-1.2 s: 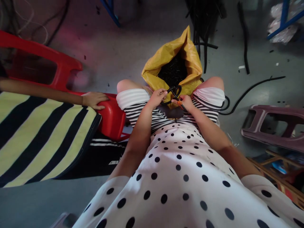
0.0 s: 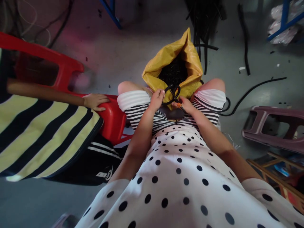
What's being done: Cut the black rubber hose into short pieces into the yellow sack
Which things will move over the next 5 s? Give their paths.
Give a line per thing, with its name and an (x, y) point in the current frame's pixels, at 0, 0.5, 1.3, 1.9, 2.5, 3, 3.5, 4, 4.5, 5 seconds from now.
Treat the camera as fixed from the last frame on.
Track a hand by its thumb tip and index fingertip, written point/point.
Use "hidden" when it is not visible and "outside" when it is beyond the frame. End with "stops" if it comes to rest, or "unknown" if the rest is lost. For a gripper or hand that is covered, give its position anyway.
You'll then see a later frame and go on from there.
black rubber hose: (168, 89) (170, 93) (163, 85) (170, 94) (174, 100) (164, 84) (166, 88) (168, 91) (169, 94) (173, 101)
orange-handled scissors: (175, 100) (177, 101) (182, 96) (176, 103) (182, 97) (178, 101) (177, 100) (178, 101) (178, 101) (186, 94)
left hand: (166, 87)/(164, 95) (168, 95)/(168, 97) (164, 86)/(164, 93) (168, 95)/(168, 98) (176, 102)/(174, 101) (162, 88)/(163, 92) unknown
right hand: (170, 104)/(179, 103) (169, 103)/(179, 105) (173, 98)/(182, 99) (169, 104)/(179, 105) (172, 98)/(179, 100) (170, 102)/(180, 101) (169, 102)/(179, 102) (169, 102)/(181, 103) (169, 101)/(180, 103) (175, 94)/(183, 96)

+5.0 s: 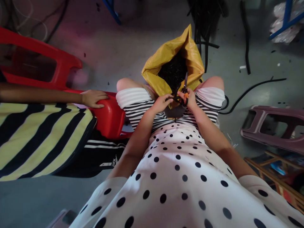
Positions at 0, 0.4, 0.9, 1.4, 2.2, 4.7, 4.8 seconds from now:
black rubber hose: (173, 99) (165, 88) (166, 90) (166, 90) (159, 89) (242, 62) (241, 67)
orange-handled scissors: (185, 92) (177, 99) (176, 99) (176, 101) (176, 92) hidden (261, 38)
left hand: (175, 100)/(173, 100) (164, 88)/(163, 90) (168, 91)/(168, 92) (166, 90)/(167, 92) (147, 73)/(154, 80) (208, 73)/(207, 76) (198, 61)/(203, 69)
right hand: (175, 92)/(183, 94) (170, 100)/(179, 101) (169, 101)/(178, 102) (168, 102)/(179, 104) (165, 96)/(176, 93) unknown

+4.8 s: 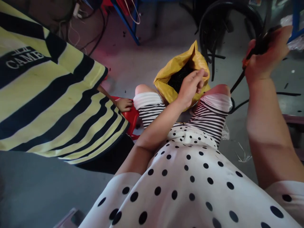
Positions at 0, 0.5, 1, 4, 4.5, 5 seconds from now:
black rubber hose: (243, 73) (193, 87) (188, 102) (176, 118) (173, 115) (175, 111)
orange-handled scissors: (259, 48) (233, 115) (226, 131) (182, 99) (181, 100) hidden
left hand: (203, 69)/(207, 76) (154, 55)/(162, 61) (146, 66)/(152, 68) (178, 89)/(178, 92) (178, 88)/(178, 90) (179, 81)/(179, 83)
right hand: (226, 77)/(229, 75) (227, 115)/(231, 112) (222, 131)/(227, 132) (175, 96)/(181, 101) (174, 94)/(181, 100) unknown

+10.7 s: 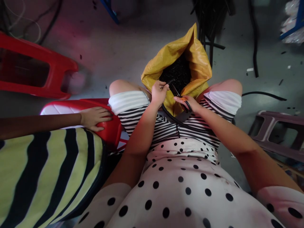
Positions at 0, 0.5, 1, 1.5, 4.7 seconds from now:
black rubber hose: (171, 117) (172, 119) (171, 119) (169, 115) (174, 104)
left hand: (168, 85)/(165, 84) (172, 87)/(169, 87) (176, 90)/(172, 89) (166, 78)/(162, 82) (165, 70)/(171, 77)

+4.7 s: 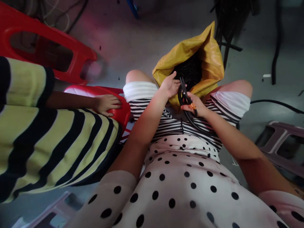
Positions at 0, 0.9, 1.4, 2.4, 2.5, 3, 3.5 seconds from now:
black rubber hose: (181, 101) (174, 84) (174, 69) (176, 79) stops
orange-handled scissors: (187, 99) (189, 96) (195, 91) (189, 93) stops
left hand: (176, 67)/(181, 75) (171, 69)/(176, 73) (175, 66)/(173, 70) (180, 80)/(180, 79) (180, 81)/(181, 80) (180, 85)/(181, 83) (178, 82)/(177, 81)
right hand: (178, 109)/(183, 101) (176, 102)/(185, 99) (184, 99)/(192, 94) (181, 93)/(190, 98) (181, 94)/(191, 98) (181, 92)/(191, 97) (182, 91)/(191, 96)

